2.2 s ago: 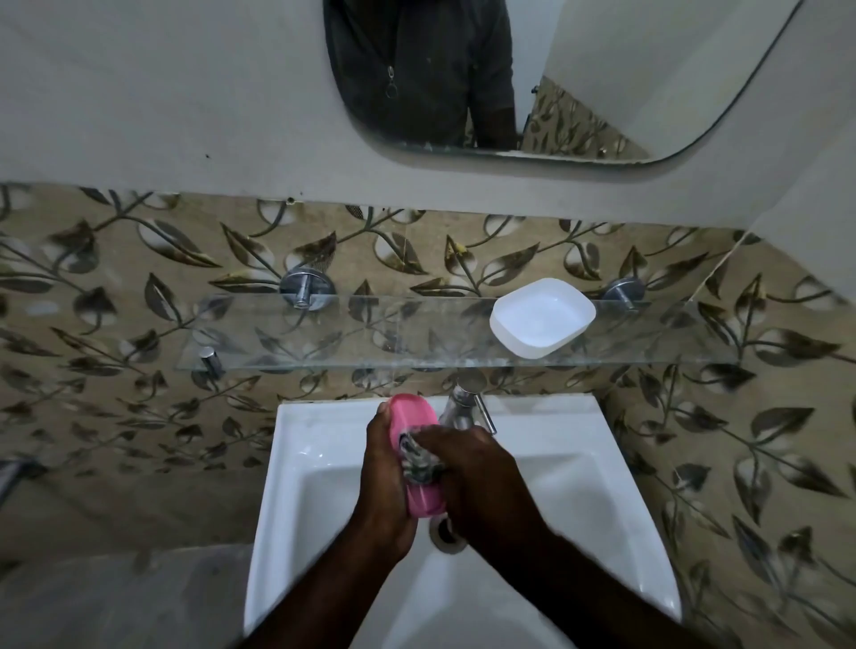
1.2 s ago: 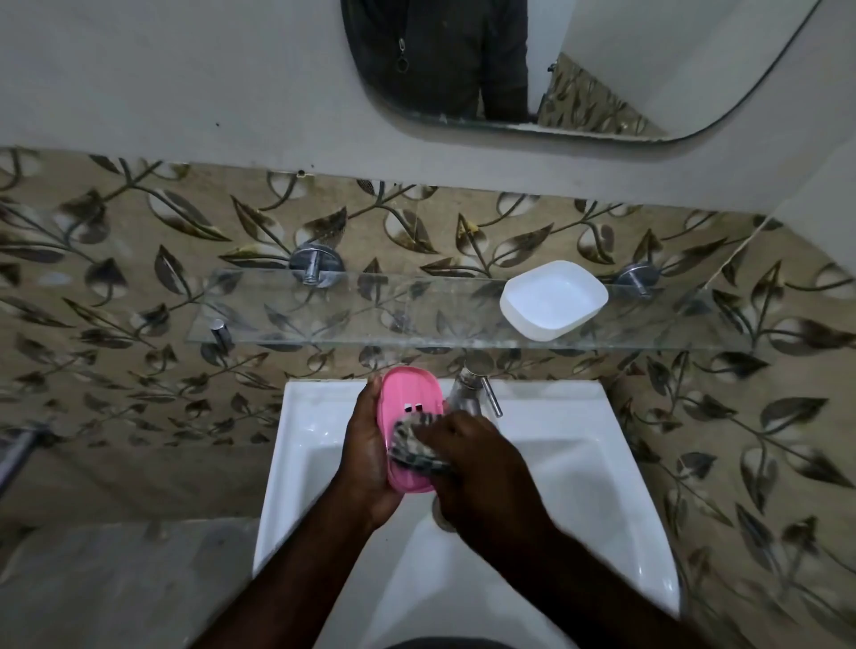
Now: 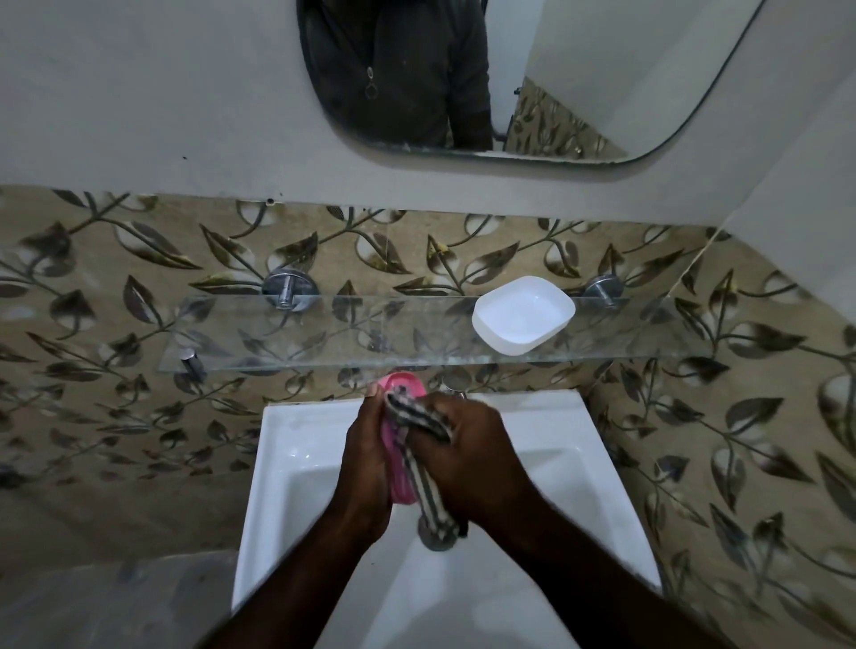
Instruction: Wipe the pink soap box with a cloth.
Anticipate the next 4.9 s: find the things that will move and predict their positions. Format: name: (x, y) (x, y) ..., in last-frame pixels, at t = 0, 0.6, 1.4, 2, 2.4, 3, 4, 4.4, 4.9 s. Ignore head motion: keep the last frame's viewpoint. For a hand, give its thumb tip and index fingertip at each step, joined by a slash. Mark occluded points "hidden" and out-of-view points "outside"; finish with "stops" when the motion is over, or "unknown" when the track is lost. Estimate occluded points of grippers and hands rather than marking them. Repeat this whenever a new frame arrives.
pink slotted soap box: (400, 439) (404, 457) (403, 456) (415, 485) (409, 453) (424, 474) (409, 449) (421, 463) (403, 446)
striped cloth: (424, 452) (403, 422) (424, 463) (436, 450) (442, 516) (446, 446) (435, 484) (452, 446) (449, 491)
left hand: (379, 387)/(430, 404) (384, 397)/(433, 411) (373, 401)/(424, 416) (405, 418)/(439, 426) (391, 398)/(418, 407) (409, 398)/(446, 415) (407, 400)/(437, 401) (411, 395)/(442, 402) (418, 403)/(400, 375)
right hand: (409, 426)/(404, 436) (412, 427)/(395, 402) (424, 467)/(420, 467) (421, 416)/(429, 420) (435, 486)/(437, 491) (434, 427)/(425, 416) (424, 440)/(418, 444) (438, 404)/(440, 411) (442, 456)/(432, 453)

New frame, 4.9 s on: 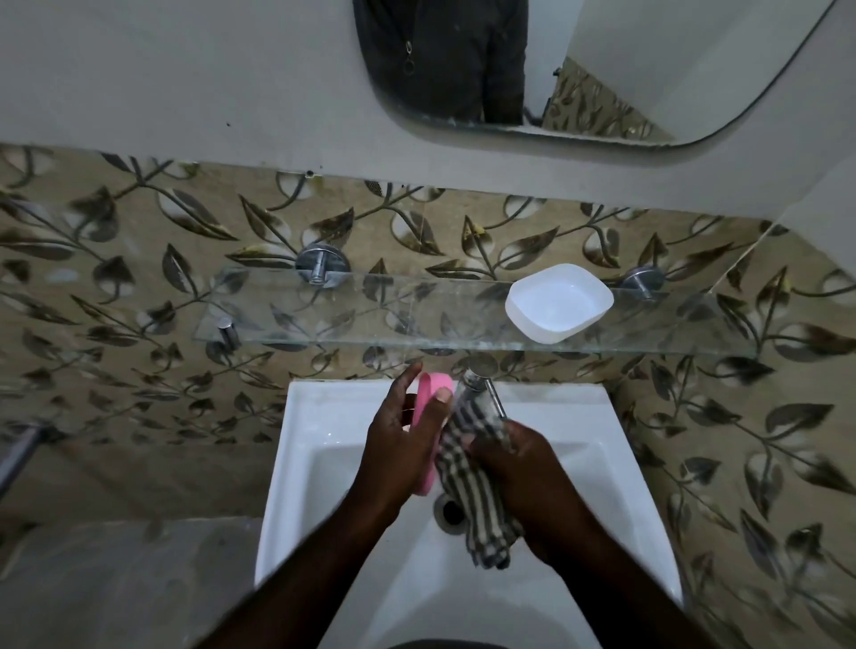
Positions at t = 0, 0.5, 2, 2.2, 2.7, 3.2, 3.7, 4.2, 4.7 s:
pink slotted soap box: (429, 428) (444, 440) (390, 427) (401, 432) (394, 419) (403, 408) (409, 418) (400, 431) (403, 410)
striped cloth: (475, 475) (506, 457) (413, 452) (434, 420) (428, 429) (421, 473) (430, 480) (438, 456) (421, 478)
left hand: (448, 386)/(429, 358) (427, 368)/(436, 408) (391, 383)/(428, 375) (401, 383)/(443, 377) (397, 374)/(442, 375) (386, 368)/(437, 385) (381, 374)/(423, 379) (384, 384)/(443, 392) (381, 379)/(437, 403)
right hand: (469, 440)/(458, 437) (477, 428)/(479, 411) (396, 412)/(402, 398) (419, 383)/(422, 372) (417, 389)/(417, 372) (401, 433)/(406, 420) (425, 474)/(426, 457) (421, 422)/(427, 403) (401, 453)/(411, 436)

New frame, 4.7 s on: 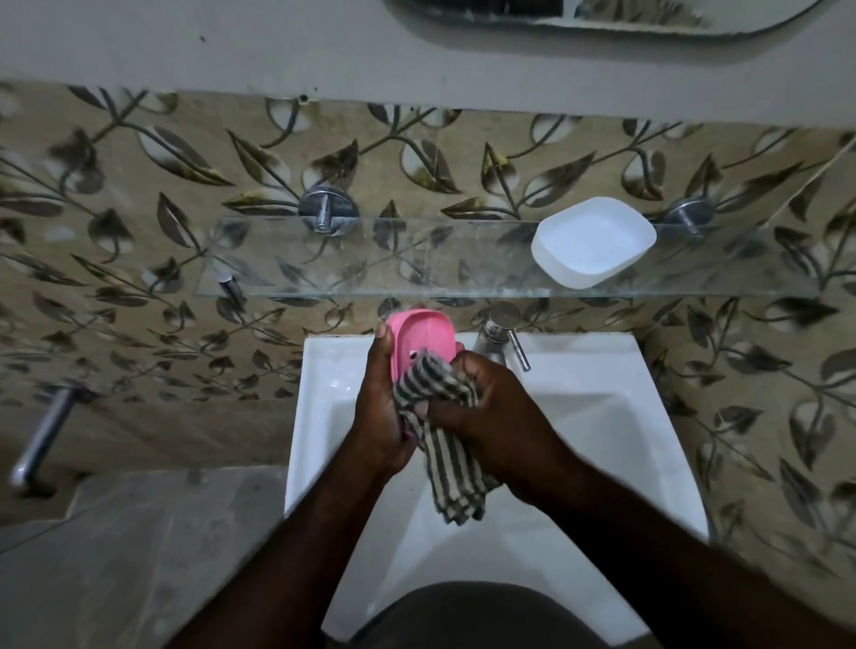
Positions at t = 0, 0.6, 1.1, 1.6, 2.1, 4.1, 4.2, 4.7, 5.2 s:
pink slotted soap box: (421, 364) (424, 371) (422, 358) (420, 369) (403, 355) (408, 379) stops
striped cloth: (443, 434) (454, 442) (451, 455) (449, 449) (439, 416) (458, 412) (456, 409) (453, 405) (450, 413)
left hand: (397, 332)/(457, 356) (394, 325)/(441, 336) (391, 318)/(435, 332) (383, 323)/(435, 339) (379, 329)/(419, 326) (381, 350)/(428, 333) (382, 351)/(430, 332) (378, 340)/(427, 329) (378, 329)/(423, 328)
right hand: (421, 409)/(431, 391) (460, 433)/(449, 420) (442, 420)/(438, 421) (467, 442)/(431, 416) (428, 414)/(433, 389) (466, 424)/(434, 384) (467, 409)/(447, 376) (464, 406)/(436, 375) (454, 417)/(442, 390)

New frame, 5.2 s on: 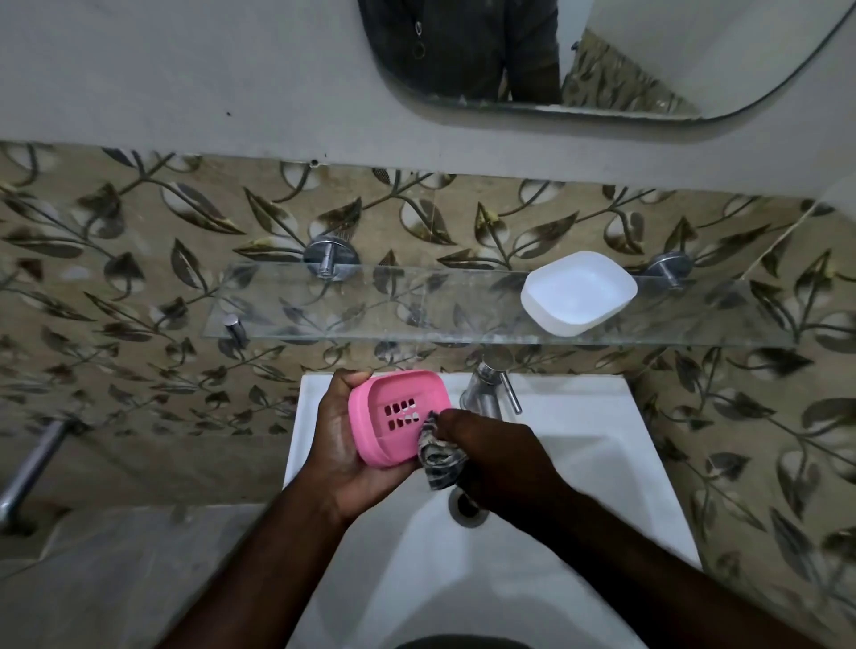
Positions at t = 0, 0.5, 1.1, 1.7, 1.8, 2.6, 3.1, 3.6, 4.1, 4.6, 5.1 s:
pink slotted soap box: (399, 418) (384, 401) (396, 413) (400, 411) (396, 414) (425, 410) (414, 417) (402, 432) (429, 435) stops
striped cloth: (441, 455) (418, 494) (435, 478) (470, 427) (487, 434) (451, 492) (500, 478) (438, 445) (472, 464) (485, 434) (434, 404)
left hand: (374, 371)/(417, 371) (354, 386)/(418, 379) (355, 386)/(419, 390) (360, 376)/(422, 386) (352, 377)/(420, 391) (411, 382)/(449, 396) (391, 377)/(436, 381) (407, 395)/(455, 398) (402, 391)/(452, 405) (406, 395)/(450, 405) (420, 381)/(465, 383)
right hand: (445, 460)/(435, 432) (401, 487)/(393, 452) (445, 474)/(414, 448) (479, 446)/(459, 402) (490, 419)/(483, 394) (426, 444)/(424, 462) (490, 422)/(478, 434) (437, 411)/(427, 399) (468, 472)/(470, 467) (468, 412)/(474, 397) (439, 408)/(431, 383)

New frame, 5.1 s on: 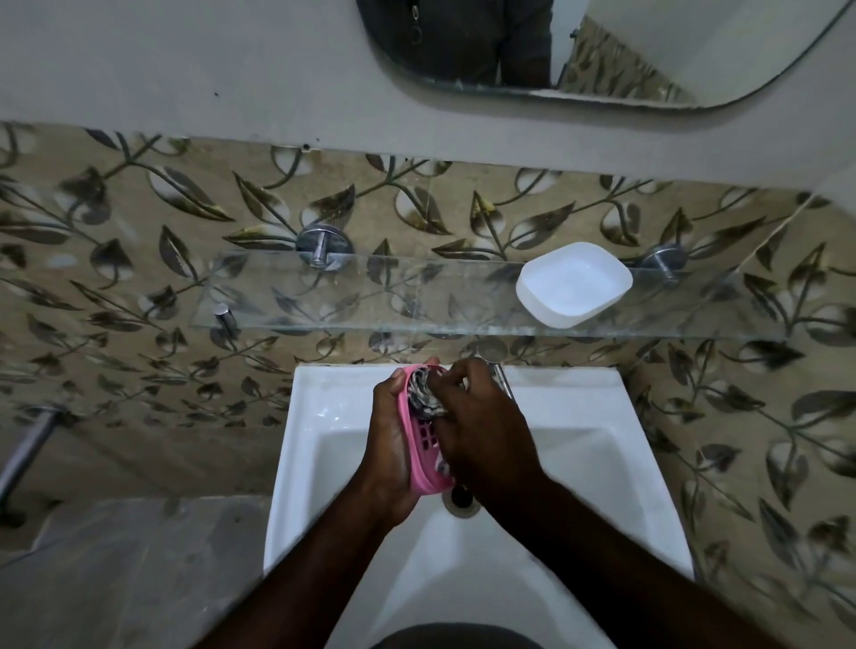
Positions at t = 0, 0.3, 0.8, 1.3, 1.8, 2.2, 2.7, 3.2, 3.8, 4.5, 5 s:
pink slotted soap box: (427, 430) (426, 449) (430, 448) (415, 433) (410, 421) (422, 426) (415, 424) (416, 411) (420, 408) (415, 404) (418, 411)
striped cloth: (428, 396) (427, 423) (429, 408) (419, 441) (440, 407) (449, 416) (463, 436) (450, 482) (454, 466) (466, 419) (453, 425)
left hand: (414, 373)/(459, 375) (402, 385)/(459, 395) (411, 384)/(463, 396) (393, 373)/(445, 374) (390, 368)/(446, 375) (398, 372)/(451, 379) (386, 371)/(440, 384) (385, 367)/(439, 380) (386, 357)/(438, 370) (382, 358)/(436, 363) (391, 362)/(457, 371)
right hand: (433, 400)/(425, 375) (434, 437)/(417, 408) (429, 408)/(422, 395) (424, 456)/(403, 435) (444, 385)/(436, 366) (438, 392)/(433, 372) (457, 413)/(440, 397) (430, 443)/(421, 436) (440, 444)/(440, 431) (453, 393)/(457, 379) (428, 407)/(447, 411)

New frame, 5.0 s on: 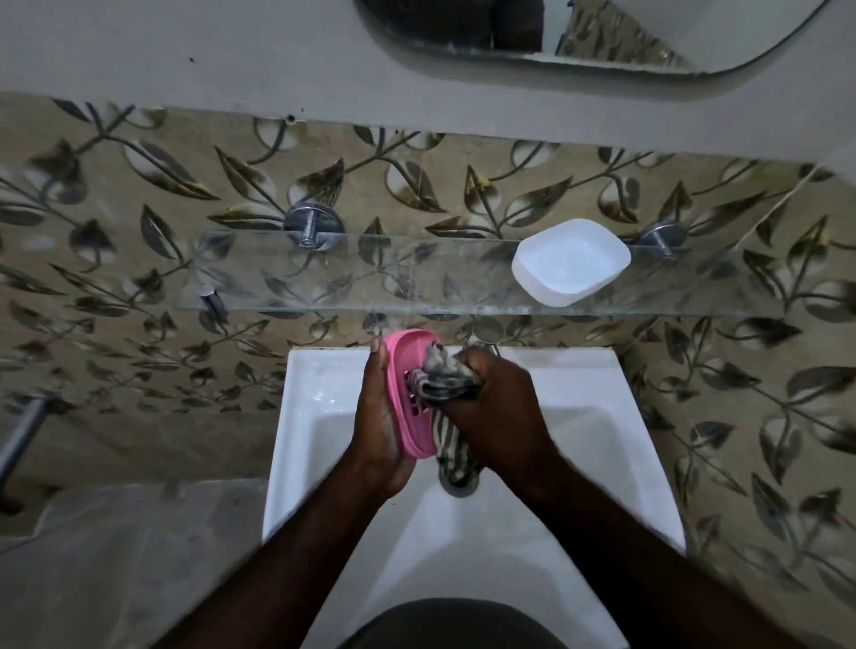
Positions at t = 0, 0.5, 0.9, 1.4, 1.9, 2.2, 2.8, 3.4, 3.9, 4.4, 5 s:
pink slotted soap box: (413, 392) (416, 403) (411, 388) (423, 399) (410, 395) (417, 401) (413, 407) (424, 399) (427, 393) (425, 373) (420, 379)
striped cloth: (448, 405) (447, 387) (446, 435) (436, 369) (465, 418) (492, 411) (425, 472) (430, 372) (452, 474) (446, 433) (529, 353)
left hand: (385, 343)/(452, 351) (394, 352)/(456, 355) (377, 340)/(440, 361) (394, 344)/(452, 351) (375, 349)/(433, 353) (368, 353)/(440, 365) (378, 354)/(445, 381) (391, 342)/(444, 351) (405, 355)/(442, 367) (406, 347)/(452, 364) (375, 326)/(439, 335)
right hand: (423, 388)/(442, 391) (429, 360)/(429, 355) (430, 414)/(431, 405) (447, 376)/(439, 351) (453, 387)/(441, 382) (500, 361)/(474, 368) (438, 465)/(408, 452) (441, 372)/(430, 352) (431, 441)/(427, 455) (428, 399)/(419, 389) (537, 299)/(521, 288)

